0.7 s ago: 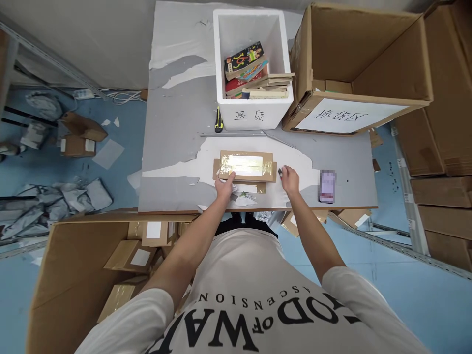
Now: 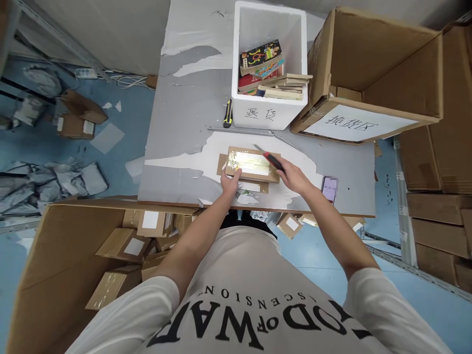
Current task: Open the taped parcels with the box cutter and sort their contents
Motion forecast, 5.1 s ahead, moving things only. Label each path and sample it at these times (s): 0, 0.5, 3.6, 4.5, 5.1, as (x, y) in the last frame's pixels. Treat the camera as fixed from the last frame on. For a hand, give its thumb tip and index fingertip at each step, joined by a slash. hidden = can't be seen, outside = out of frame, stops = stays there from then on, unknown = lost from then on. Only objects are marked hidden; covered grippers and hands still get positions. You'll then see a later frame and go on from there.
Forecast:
taped cardboard parcel: (249, 166) (248, 168) (309, 260) hidden hidden
red and black box cutter: (273, 160) (249, 161) (305, 186) stops
left hand: (240, 170)/(231, 166) (240, 169)/(231, 166) (301, 262)/(298, 236) (293, 240)/(302, 226) (293, 230)/(295, 199)
right hand: (279, 172)/(276, 156) (258, 167)/(243, 159) (291, 281)/(320, 287) (303, 254)/(320, 251) (306, 229)/(321, 222)

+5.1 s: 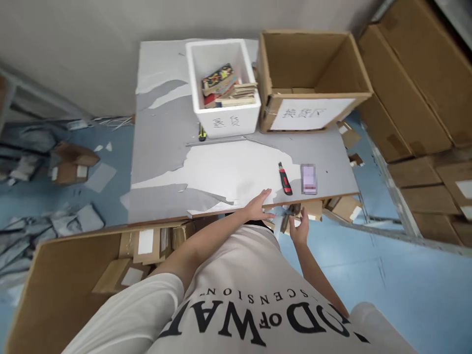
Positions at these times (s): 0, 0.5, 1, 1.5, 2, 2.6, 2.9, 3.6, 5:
taped cardboard parcel: (147, 245) (147, 245) (147, 245) (147, 245) (146, 243) (116, 278) (49, 345) (194, 204) (241, 178)
left hand: (274, 218)/(271, 190) (200, 212)/(174, 203) (137, 294)/(108, 307) (132, 298)/(114, 311) (150, 254)/(149, 260) (109, 312)/(118, 297) outside (164, 246)/(165, 212) unknown
right hand: (290, 217)/(304, 207) (225, 176)/(227, 158) (151, 235)/(142, 216) (124, 260)/(122, 245) (153, 241)/(144, 227) (123, 261)/(127, 247) (91, 302)/(93, 272) (228, 210)/(230, 185) (257, 200)/(263, 183)

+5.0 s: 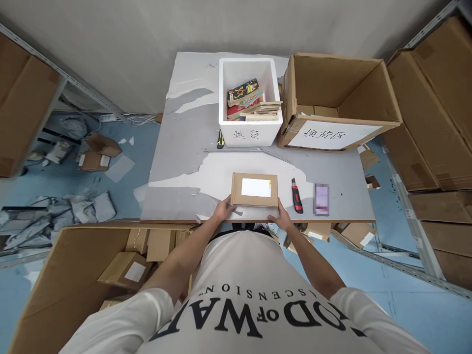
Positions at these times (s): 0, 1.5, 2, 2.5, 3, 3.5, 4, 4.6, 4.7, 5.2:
right hand: (268, 215)/(276, 198) (271, 211)/(273, 199) (274, 199)/(273, 201) (272, 195)/(274, 201) unknown

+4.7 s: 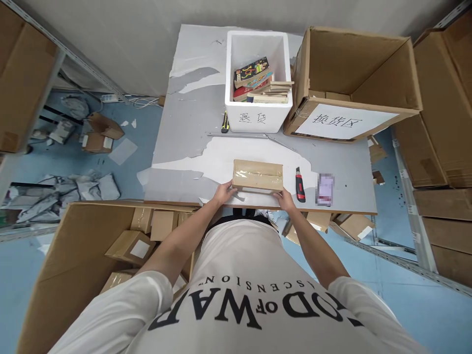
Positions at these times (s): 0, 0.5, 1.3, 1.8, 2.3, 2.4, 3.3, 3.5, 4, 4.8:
red and black box cutter: (299, 185) (299, 185) (299, 185) (299, 185) (299, 185) (298, 179) (240, 172) (242, 176) (279, 178) (302, 186)
left hand: (238, 188)/(238, 184) (238, 177)/(235, 188) (237, 196)/(238, 188) (235, 174)/(232, 186) (241, 182)/(236, 180) (239, 181)/(233, 177) (249, 201)/(249, 183) (249, 202)/(249, 184) (249, 200)/(249, 183) (252, 197)/(249, 178)
right hand: (273, 193)/(273, 187) (279, 181)/(280, 192) (273, 197)/(274, 189) (278, 178)/(281, 189) (281, 179)/(279, 182) (290, 180)/(293, 178) (254, 178)/(243, 169) (261, 179)/(245, 173) (298, 182)/(277, 178) (304, 190)/(303, 181)

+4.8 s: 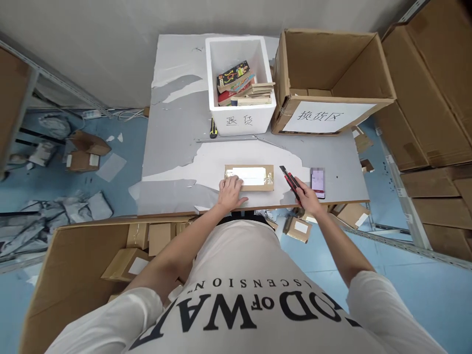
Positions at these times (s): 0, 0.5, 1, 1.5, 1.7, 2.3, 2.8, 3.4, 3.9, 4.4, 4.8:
red and black box cutter: (292, 183) (287, 187) (289, 203) (282, 187) (279, 185) (260, 146) (277, 179) (281, 179) (265, 152) (279, 175) (276, 175)
left hand: (246, 199)/(242, 180) (249, 194)/(243, 166) (250, 193)/(243, 166) (228, 164)/(228, 160) (228, 167)/(229, 166) (240, 197)/(239, 193) (232, 164)/(232, 158) (233, 157)/(234, 155) (224, 182)/(220, 181) (241, 186)/(232, 158) (242, 188)/(236, 161)
right hand: (296, 187)/(295, 177) (287, 192)/(286, 182) (291, 208)/(287, 198) (281, 190)/(281, 189) (278, 186)/(278, 186) (261, 149)/(263, 149) (279, 185)/(279, 184) (282, 185)/(281, 185) (270, 158)/(269, 157) (281, 184)/(282, 175) (280, 186)/(280, 175)

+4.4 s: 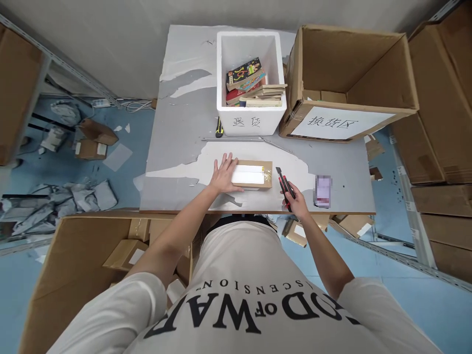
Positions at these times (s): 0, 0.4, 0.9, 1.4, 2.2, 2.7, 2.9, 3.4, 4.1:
red and black box cutter: (285, 188) (281, 187) (287, 200) (290, 187) (274, 194) stops
left hand: (243, 190)/(237, 160) (245, 192)/(240, 164) (246, 192)/(240, 164) (245, 188)/(246, 176) (247, 202)/(247, 184) (230, 194)/(227, 166) (223, 190)/(229, 163) (224, 183)/(229, 163) (230, 190)/(227, 171)
right hand: (285, 191)/(287, 182) (284, 194)/(285, 181) (293, 206)/(292, 193) (289, 196)/(293, 187) (259, 167)/(257, 162) (261, 165)/(259, 157) (262, 184)/(262, 174) (259, 203)/(255, 198) (266, 195)/(273, 181)

